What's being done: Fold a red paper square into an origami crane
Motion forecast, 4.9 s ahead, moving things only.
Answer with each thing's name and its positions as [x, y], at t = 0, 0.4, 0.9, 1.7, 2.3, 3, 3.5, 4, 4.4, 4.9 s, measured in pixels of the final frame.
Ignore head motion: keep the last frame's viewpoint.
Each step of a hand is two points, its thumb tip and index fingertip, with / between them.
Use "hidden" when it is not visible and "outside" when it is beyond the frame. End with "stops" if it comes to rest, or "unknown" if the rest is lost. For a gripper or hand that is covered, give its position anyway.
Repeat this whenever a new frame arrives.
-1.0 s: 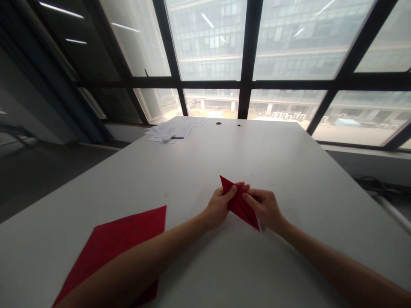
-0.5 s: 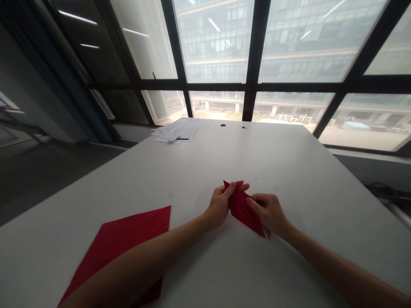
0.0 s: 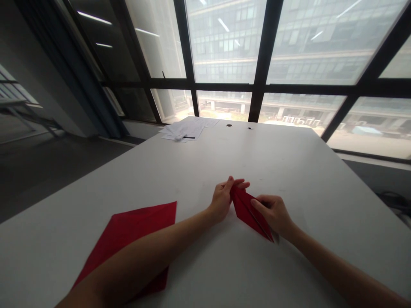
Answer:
red folded origami paper: [249, 211] [256, 198] [259, 210] [262, 206] [261, 205] [258, 200] [258, 200] [258, 200] [260, 204] [261, 206]
left hand: [233, 175]/[243, 180] [250, 188]/[253, 191] [251, 201]/[260, 201] [258, 215]/[261, 213] [254, 205]/[253, 210] [264, 235]/[270, 210] [263, 233]/[268, 209] [262, 227]/[269, 209] [261, 228]/[268, 212] [260, 224]/[268, 217]
right hand: [252, 201]/[251, 208] [261, 191]/[257, 194] [258, 200]/[255, 196] [273, 215]/[270, 218] [272, 209]/[272, 214] [284, 201]/[278, 202] [271, 228]/[274, 206] [284, 210]/[275, 201] [281, 208]/[274, 205] [278, 215]/[274, 219]

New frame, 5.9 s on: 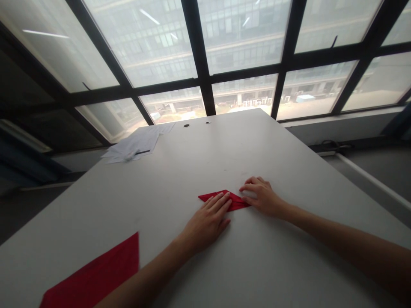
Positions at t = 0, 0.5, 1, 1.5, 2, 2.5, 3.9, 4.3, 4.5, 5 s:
red folded origami paper: [227, 199] [227, 200] [227, 200] [226, 200] [227, 201] [226, 201] [230, 204] [229, 204] [229, 202] [226, 210]
left hand: [229, 221]/[234, 202] [230, 221]/[234, 200] [230, 221]/[234, 200] [230, 220]/[234, 200] [231, 222]/[230, 197] [229, 221]/[232, 197] [224, 219]/[233, 209] [222, 215]/[231, 210] [225, 217]/[231, 207] [223, 203]/[225, 206]
right hand: [244, 197]/[240, 193] [243, 200]/[240, 192] [239, 210]/[230, 192] [264, 226]/[251, 207] [231, 234]/[228, 202] [232, 231]/[229, 201] [239, 206]/[236, 208] [236, 213]/[234, 206] [239, 203]/[237, 205] [240, 194]/[238, 196]

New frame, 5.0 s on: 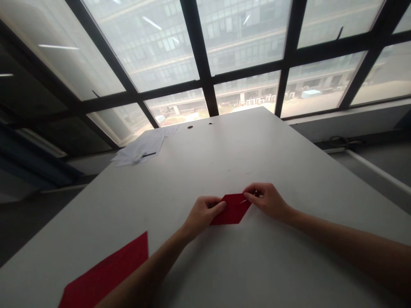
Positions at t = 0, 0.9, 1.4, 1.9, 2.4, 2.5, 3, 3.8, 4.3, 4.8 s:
red folded origami paper: [231, 209] [238, 206] [238, 209] [240, 209] [237, 209] [237, 209] [238, 207] [238, 207] [241, 205] [241, 205]
left hand: [228, 202]/[230, 206] [231, 214]/[237, 208] [231, 214]/[237, 205] [229, 216]/[237, 205] [228, 216]/[238, 204] [231, 220]/[236, 203] [240, 223]/[242, 205] [231, 208]/[237, 203] [232, 215]/[244, 208] [233, 214]/[243, 209]
right hand: [245, 194]/[243, 196] [245, 198]/[243, 200] [249, 205]/[246, 210] [246, 221]/[248, 196] [239, 231]/[237, 200] [237, 234]/[237, 202] [241, 227]/[238, 202] [246, 204]/[247, 209] [248, 200]/[247, 198] [258, 220]/[251, 200]

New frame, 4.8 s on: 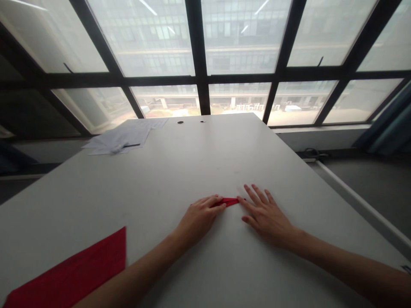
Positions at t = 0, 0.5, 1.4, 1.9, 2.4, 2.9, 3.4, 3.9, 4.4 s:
red folded origami paper: [229, 202] [226, 201] [224, 203] [222, 204] [224, 204] [224, 199] [202, 183] stops
left hand: [220, 210]/[230, 206] [218, 212]/[229, 205] [218, 211]/[225, 199] [208, 207]/[226, 200] [217, 213]/[227, 203] [220, 214]/[228, 198] [204, 185]/[207, 185] [202, 187]/[200, 185] [202, 187]/[197, 185]
right hand: [243, 217]/[238, 198] [230, 218]/[229, 194] [223, 230]/[224, 199] [231, 209]/[225, 208] [236, 199]/[229, 192] [222, 190]/[221, 188] [206, 175]/[205, 169] [202, 183]/[202, 186] [203, 180]/[204, 184]

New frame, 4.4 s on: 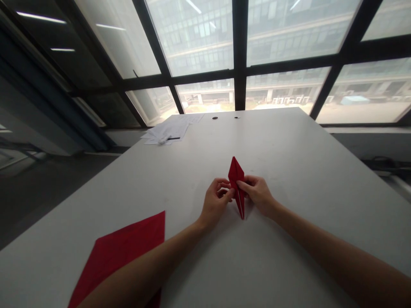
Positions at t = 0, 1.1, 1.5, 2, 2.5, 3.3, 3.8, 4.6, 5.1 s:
red folded origami paper: [237, 183] [242, 177] [243, 176] [238, 182] [236, 183] [235, 181] [240, 190] [231, 180] [226, 177]
left hand: [235, 189]/[229, 185] [238, 192]/[236, 189] [227, 185]/[227, 183] [234, 192]/[237, 189] [231, 187]/[229, 183] [230, 187]/[225, 176] [238, 190]/[238, 189] [229, 179]/[232, 180] [228, 181]/[228, 181]

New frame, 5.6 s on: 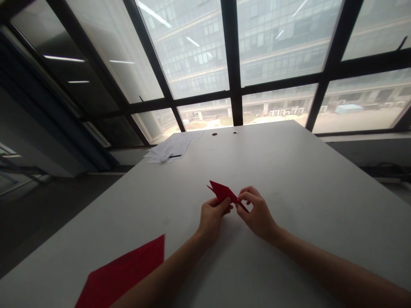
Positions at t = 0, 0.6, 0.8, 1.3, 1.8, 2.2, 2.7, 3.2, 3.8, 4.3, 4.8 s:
red folded origami paper: [224, 193] [224, 193] [228, 195] [233, 199] [231, 200] [232, 200] [232, 202] [234, 202] [236, 197] [234, 199] [233, 200]
left hand: [231, 198]/[231, 198] [231, 199]/[230, 196] [235, 201]/[234, 198] [239, 207]/[240, 206] [238, 208]/[239, 204] [240, 209]/[239, 206] [240, 211]/[240, 209] [240, 208]/[240, 207] [234, 203]/[236, 205] [233, 202]/[235, 204] [231, 200]/[233, 202]
right hand: [239, 204]/[238, 205] [237, 202]/[235, 206] [241, 202]/[239, 207] [245, 199]/[242, 205] [238, 196]/[241, 189] [239, 197]/[238, 201] [238, 198]/[239, 206] [238, 203]/[239, 206] [238, 202]/[241, 207] stops

